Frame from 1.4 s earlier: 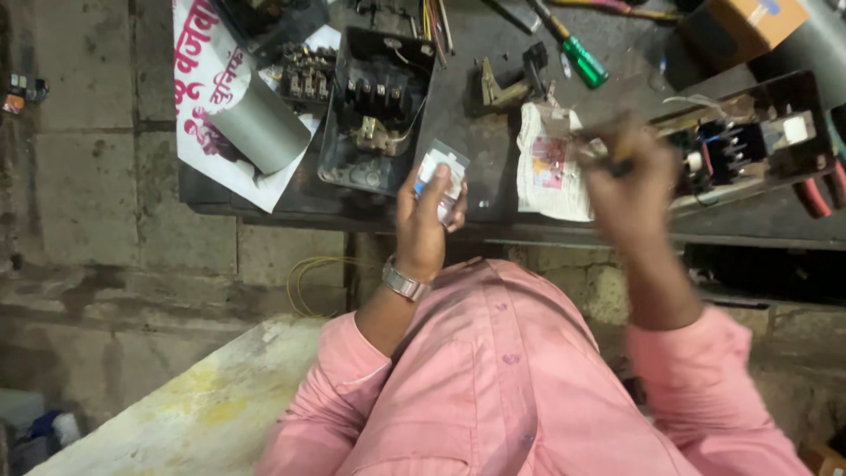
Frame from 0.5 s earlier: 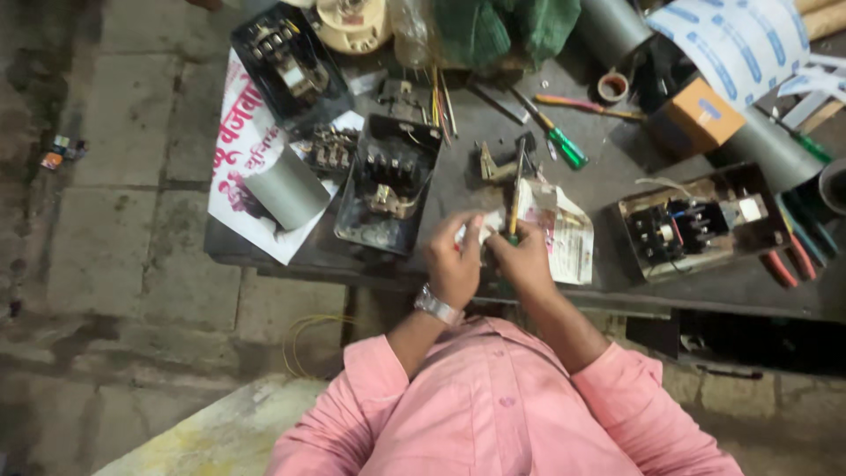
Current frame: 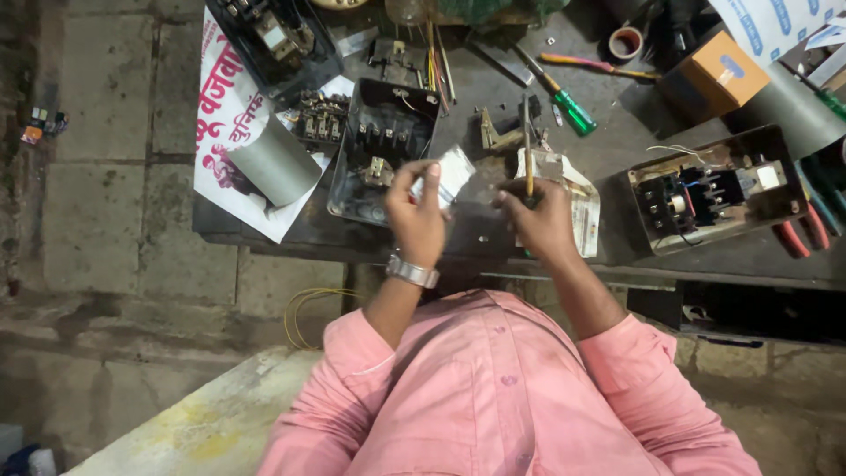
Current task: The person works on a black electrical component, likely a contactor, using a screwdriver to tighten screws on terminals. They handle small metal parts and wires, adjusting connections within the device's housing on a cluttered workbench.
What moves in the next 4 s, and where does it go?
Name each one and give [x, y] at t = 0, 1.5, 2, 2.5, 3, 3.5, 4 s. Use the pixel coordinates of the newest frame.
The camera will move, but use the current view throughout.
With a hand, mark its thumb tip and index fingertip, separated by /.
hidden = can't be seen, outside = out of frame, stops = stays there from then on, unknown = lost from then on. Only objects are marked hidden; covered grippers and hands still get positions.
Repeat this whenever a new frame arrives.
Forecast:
small plastic packet with red and blue stripes: [446, 177] [458, 197] [471, 197] [458, 228] [480, 242] [456, 234] [438, 208]
green-handled screwdriver with yellowish shaft: [529, 169] [480, 252] [494, 247] [509, 241] [524, 234] [527, 232] [514, 202]
left hand: [438, 169]/[441, 168] [449, 211]/[442, 200] [463, 203]/[459, 198] [447, 212]/[449, 208] [466, 234]/[465, 228] [443, 222]/[442, 221] [449, 236]/[427, 203]
right hand: [501, 195]/[500, 192] [491, 277]/[479, 237] [479, 277]/[482, 227] [494, 252]/[496, 245] [496, 230]/[493, 229] [492, 232]/[488, 233] [511, 213]/[513, 191]

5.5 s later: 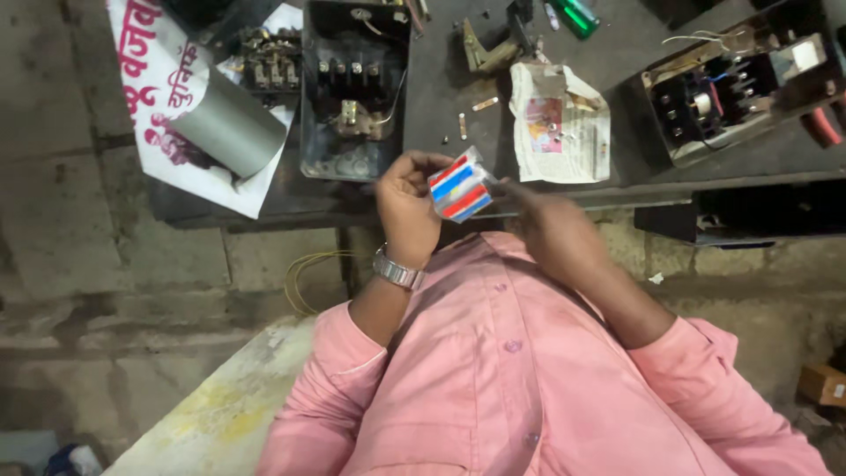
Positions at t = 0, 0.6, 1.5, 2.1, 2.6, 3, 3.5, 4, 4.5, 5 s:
small plastic packet with red and blue stripes: [460, 186] [474, 199] [458, 157] [531, 70] [564, 32] outside stops
green-handled screwdriver with yellowish shaft: [509, 193] [544, 176] [605, 148] [603, 154] [610, 156] [552, 137] [471, 63] [424, 107] stops
black plastic contact carrier: [521, 25] [521, 25] [521, 25] [521, 25] [518, 27] [476, 44] [382, 233] [414, 259] [427, 263] [420, 262]
small copper contact strip: hidden [491, 178] [550, 150] [552, 157] [552, 153] [507, 119] [490, 174] [469, 241] [469, 253] [458, 264]
crumpled newspaper piece: [559, 124] [559, 124] [559, 124] [559, 124] [559, 124] [559, 124] [548, 154] [572, 142] stops
left hand: [455, 170]/[446, 156] [483, 191]/[477, 178] [466, 174]/[443, 143] [513, 74]/[506, 48] [468, 63]/outside [434, 88]/[436, 30] [391, 224]/[369, 200] [429, 260]/[403, 210] [440, 262]/[414, 215] [423, 245]/[415, 217]
right hand: [508, 224]/[501, 181] [509, 180]/[505, 179] [562, 149]/[563, 150] [563, 160]/[558, 154] [566, 164]/[558, 155] [532, 138]/[517, 120] [475, 79]/[484, 51] [493, 242]/[482, 233] [490, 260]/[484, 255] [476, 253]/[482, 257]

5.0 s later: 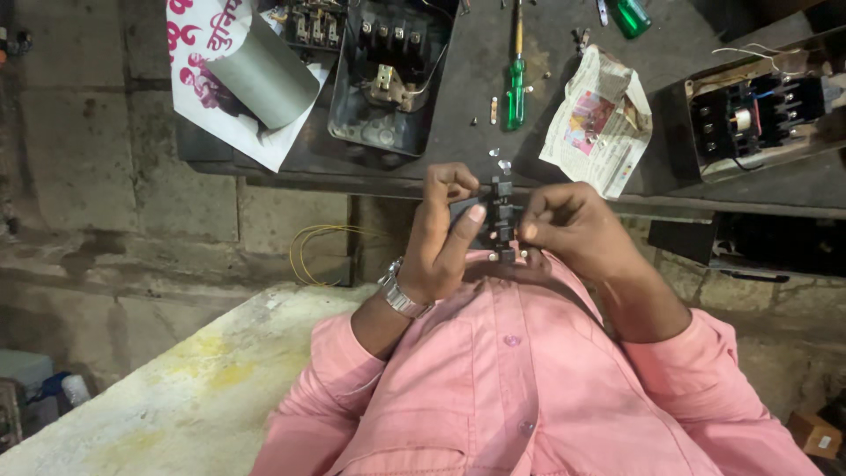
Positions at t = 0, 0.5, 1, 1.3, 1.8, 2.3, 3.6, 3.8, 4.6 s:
green-handled screwdriver with yellowish shaft: [517, 53] [517, 53] [517, 53] [517, 53] [517, 53] [517, 53] [570, 57] [525, 42] [525, 42]
black plastic contact carrier: [492, 218] [476, 214] [472, 216] [465, 213] [467, 220] [474, 233] [494, 215] [498, 212] [504, 207]
small copper contact strip: [505, 235] [490, 229] [487, 231] [479, 231] [477, 235] [480, 247] [499, 233] [503, 230] [513, 225]
small copper contact strip: [494, 110] [494, 110] [540, 106] [543, 123] [491, 218] [487, 228] [499, 213] [502, 208] [508, 204]
small copper contact strip: [524, 90] [524, 90] [524, 90] [524, 90] [524, 90] [524, 90] [524, 90] [524, 90] [520, 177]
left hand: [478, 209]/[473, 181] [463, 209]/[452, 175] [462, 212]/[450, 175] [462, 213]/[457, 173] [464, 214]/[463, 180] [466, 210]/[477, 191] [479, 190]/[482, 164] [481, 191]/[483, 163] [490, 178]/[497, 162]
right hand: [521, 228]/[526, 234] [537, 155]/[545, 154] [542, 109]/[555, 110] [546, 129]/[553, 130] [505, 224]/[502, 214] [508, 241]/[524, 233] [556, 130]/[586, 99] [565, 112]/[580, 100] [539, 183]/[533, 181]

